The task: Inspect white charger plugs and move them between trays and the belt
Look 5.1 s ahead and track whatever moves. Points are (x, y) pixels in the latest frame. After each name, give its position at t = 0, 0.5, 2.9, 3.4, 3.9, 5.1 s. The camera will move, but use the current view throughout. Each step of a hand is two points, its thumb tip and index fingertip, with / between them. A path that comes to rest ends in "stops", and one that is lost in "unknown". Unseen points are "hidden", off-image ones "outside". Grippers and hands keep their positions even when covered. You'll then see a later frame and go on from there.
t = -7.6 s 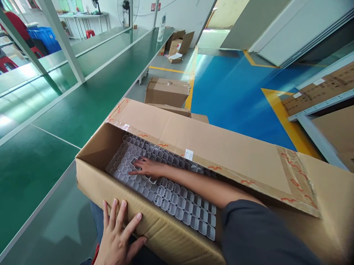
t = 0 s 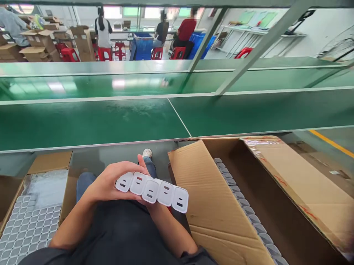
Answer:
row of white charger plugs: (151, 191) (139, 191) hidden hidden (159, 185) (154, 187)
left hand: (142, 200)/(145, 173) (130, 201)/(131, 175) unknown

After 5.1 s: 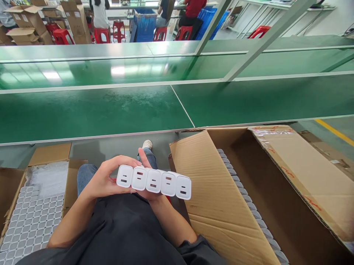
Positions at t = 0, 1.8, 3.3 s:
row of white charger plugs: (154, 182) (150, 180) (95, 191)
left hand: (135, 191)/(136, 166) (144, 185)/(149, 174) (91, 198)/(91, 187)
right hand: (158, 168)/(139, 150) (139, 160)/(129, 150) (87, 181)/(86, 166)

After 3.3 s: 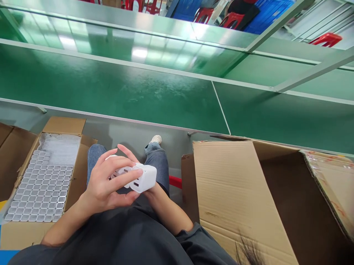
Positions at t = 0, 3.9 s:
row of white charger plugs: (134, 176) (145, 178)
left hand: (135, 183)/(140, 173) (144, 187)/(145, 159)
right hand: (124, 163)/(117, 146) (141, 163)/(123, 148)

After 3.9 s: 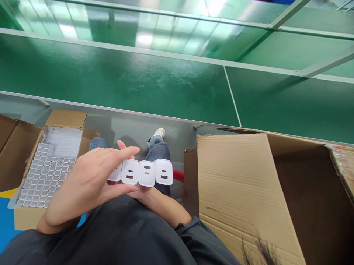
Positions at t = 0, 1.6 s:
left hand: (135, 181)/(136, 152) (131, 174)/(144, 169)
right hand: (134, 157)/(119, 141) (149, 163)/(122, 141)

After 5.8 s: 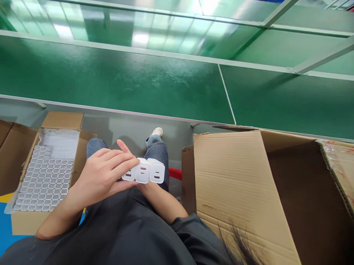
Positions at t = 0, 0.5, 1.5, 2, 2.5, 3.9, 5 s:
row of white charger plugs: (141, 172) (137, 170) (128, 154) (118, 156) (94, 157) (75, 151) hidden
left hand: (136, 177)/(137, 162) (133, 174)/(133, 161) (129, 162)/(125, 139) (80, 146)/(83, 138) (66, 189)/(59, 190) (68, 187)/(59, 187) unknown

